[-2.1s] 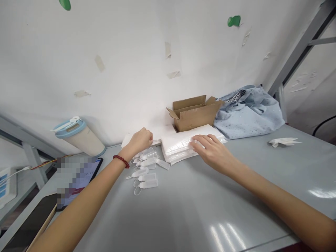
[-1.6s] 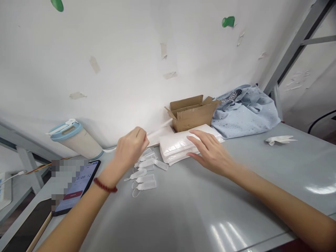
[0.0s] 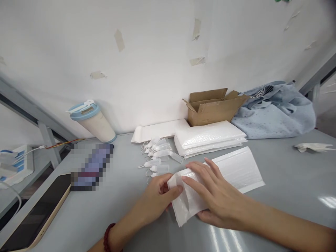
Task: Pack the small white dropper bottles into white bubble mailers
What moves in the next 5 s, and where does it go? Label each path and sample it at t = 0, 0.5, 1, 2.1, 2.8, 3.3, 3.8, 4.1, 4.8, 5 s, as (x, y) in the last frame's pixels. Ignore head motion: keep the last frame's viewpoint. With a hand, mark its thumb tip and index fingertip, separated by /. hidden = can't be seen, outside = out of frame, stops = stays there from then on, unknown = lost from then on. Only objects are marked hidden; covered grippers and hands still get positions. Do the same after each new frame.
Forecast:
white bubble mailer: (218, 182) (221, 176) (222, 176) (224, 176) (225, 178) (224, 179) (224, 178) (224, 179) (221, 177) (218, 180)
small white dropper bottle: (159, 175) (162, 175) (163, 182) (178, 176) hidden hidden hidden hidden hidden hidden
small white dropper bottle: (160, 169) (160, 169) (160, 169) hidden (166, 174) hidden hidden hidden hidden hidden
small white dropper bottle: (152, 163) (152, 163) (152, 163) hidden hidden hidden (159, 169) (171, 177) hidden hidden
left hand: (184, 186)/(180, 193) (156, 169)/(155, 171) (159, 184)/(156, 185) (165, 169)/(171, 169) (165, 177)/(167, 171) (167, 174)/(172, 173) (147, 170)/(148, 177) (164, 177)/(164, 183) (176, 179)/(177, 172) (179, 180)/(179, 187)
right hand: (202, 202)/(182, 179) (205, 184)/(191, 170) (205, 183)/(190, 169) (199, 186)/(185, 169) (197, 188)/(187, 167) (198, 189)/(187, 167) (198, 188)/(186, 167) (198, 188)/(186, 167) (197, 187)/(186, 171) (193, 189)/(184, 170)

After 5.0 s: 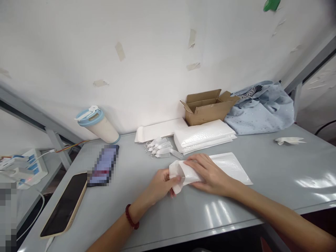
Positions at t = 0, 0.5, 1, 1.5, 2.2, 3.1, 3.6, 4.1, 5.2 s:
white bubble mailer: (211, 172) (209, 175) (214, 173) (210, 171) (216, 166) (225, 159) (219, 155) (220, 153) (220, 146)
white bubble mailer: (159, 130) (159, 130) (159, 130) (159, 130) (159, 130) (159, 130) (159, 130) (162, 129) (196, 162)
left hand: (180, 174)/(180, 178) (185, 187)/(181, 187) (184, 189)/(183, 183) (174, 169)/(174, 175) (189, 196)/(187, 174) (193, 159)/(189, 168) (162, 134)/(163, 135) (169, 134)/(168, 129) (190, 186)/(193, 181)
right hand: (192, 180)/(184, 165) (191, 189)/(182, 174) (193, 200)/(181, 175) (190, 192)/(180, 178) (193, 184)/(187, 181) (205, 181)/(202, 169) (213, 166)/(202, 170) (214, 168)/(203, 171) (207, 199)/(192, 192)

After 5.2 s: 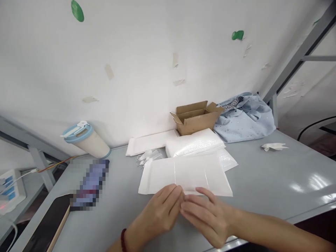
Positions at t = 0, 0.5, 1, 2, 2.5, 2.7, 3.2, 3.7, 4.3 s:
white bubble mailer: (185, 175) (179, 177) (198, 191) (202, 184) (203, 183) (203, 183) (203, 177) (203, 179) (205, 181)
small white dropper bottle: hidden hidden (154, 168) (154, 168) (154, 168) (154, 168) (158, 177) hidden hidden
left hand: (179, 203)/(183, 196) (146, 167)/(144, 165) (173, 186)/(165, 197) (157, 171)/(156, 175) (147, 166)/(146, 166) (143, 163)/(143, 166) (151, 173)/(152, 177) (165, 181)/(171, 178) (164, 174)/(164, 161)
right hand: (195, 216)/(181, 210) (196, 186)/(191, 189) (188, 214)/(172, 188) (188, 192)/(177, 182) (193, 193)/(176, 185) (194, 193)/(179, 183) (195, 186)/(183, 174) (196, 187)/(182, 176) (196, 188)/(182, 177)

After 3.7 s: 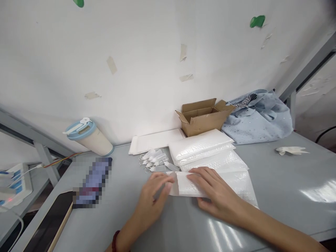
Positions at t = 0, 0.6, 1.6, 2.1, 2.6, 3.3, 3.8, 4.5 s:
small white dropper bottle: hidden hidden hidden hidden hidden (167, 176) (176, 185) hidden
left hand: (169, 184)/(176, 181) (168, 175)/(169, 162) (162, 176)/(168, 174) (162, 173)/(171, 168) (163, 172)/(167, 172) (157, 178)/(161, 182) (169, 184)/(166, 186) (158, 180)/(163, 179)

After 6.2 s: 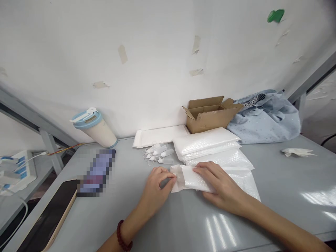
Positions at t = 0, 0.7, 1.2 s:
white bubble mailer: (215, 182) (210, 191) (205, 195)
left hand: (174, 178)/(178, 181) (185, 195)/(176, 190) (180, 195)/(167, 195)
right hand: (208, 186)/(194, 171) (208, 196)/(190, 183) (203, 200)/(187, 190)

